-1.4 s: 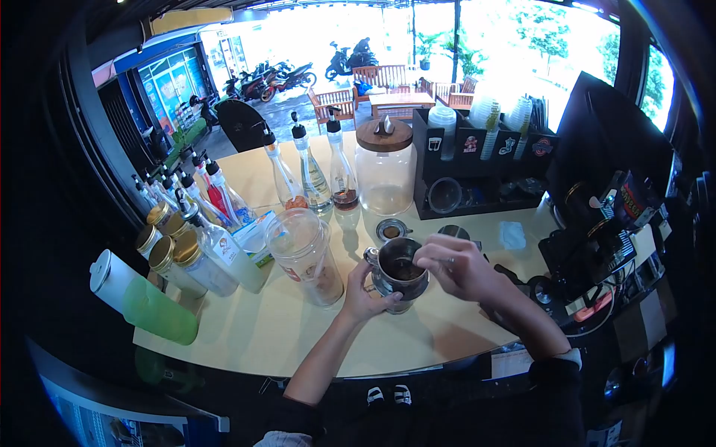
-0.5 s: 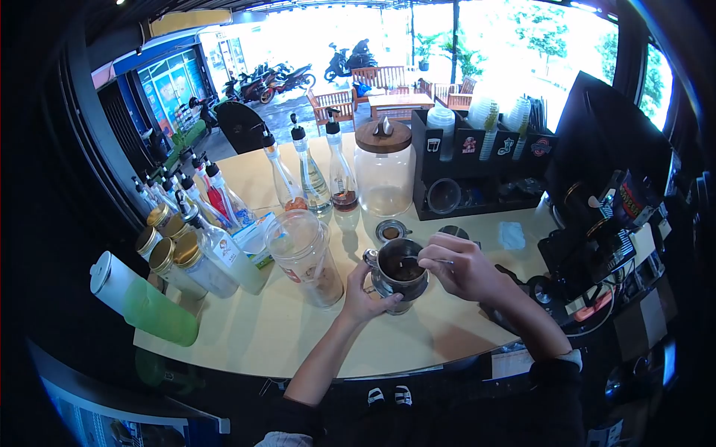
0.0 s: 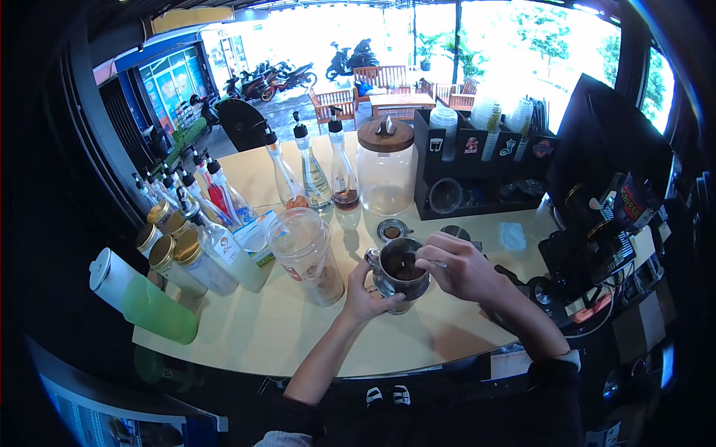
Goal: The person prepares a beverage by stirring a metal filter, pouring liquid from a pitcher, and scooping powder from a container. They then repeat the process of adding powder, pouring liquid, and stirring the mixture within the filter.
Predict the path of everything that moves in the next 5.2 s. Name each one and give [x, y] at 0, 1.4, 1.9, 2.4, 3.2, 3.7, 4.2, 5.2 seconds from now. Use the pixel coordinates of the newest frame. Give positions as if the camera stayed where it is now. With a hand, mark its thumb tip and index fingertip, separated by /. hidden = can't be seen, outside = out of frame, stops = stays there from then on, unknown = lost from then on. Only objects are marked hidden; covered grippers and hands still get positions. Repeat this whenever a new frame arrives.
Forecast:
metal spoon: [423, 263] [428, 259] [433, 252] [431, 250] [427, 250] [430, 251] [435, 253] [444, 245]
left hand: [404, 293]/[390, 254] [402, 294]/[389, 254] [403, 294]/[389, 255] [403, 295]/[389, 255] [403, 294]/[389, 254] [405, 296]/[387, 247] [417, 287]/[392, 235] [411, 286]/[404, 230]
right hand: [421, 266]/[420, 258] [423, 254]/[424, 253] [429, 251]/[426, 247] [429, 250]/[426, 248] [426, 247]/[424, 249] [429, 252]/[426, 251] [434, 253]/[427, 249] [449, 244]/[436, 243]

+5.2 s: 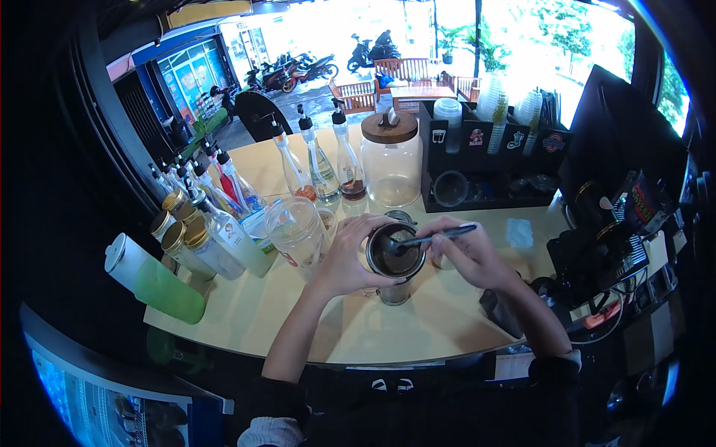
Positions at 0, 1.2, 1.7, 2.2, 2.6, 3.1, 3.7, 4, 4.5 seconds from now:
metal spoon: [430, 237] [428, 226] [433, 236] [428, 241] [430, 229] [429, 225] [418, 229] stops
left hand: [398, 277]/[393, 220] [394, 275]/[394, 218] [393, 272]/[390, 214] [395, 274]/[392, 214] [393, 276]/[397, 219] [392, 280]/[396, 222] [392, 278]/[394, 220] [392, 280]/[394, 222] [391, 274]/[378, 215]
right hand: [435, 236]/[422, 235] [427, 225]/[419, 227] [430, 240]/[425, 238] [432, 239]/[421, 239] [428, 232]/[422, 233] [426, 225]/[419, 223] [416, 235]/[409, 233] [416, 227]/[411, 227] [416, 227]/[410, 226]

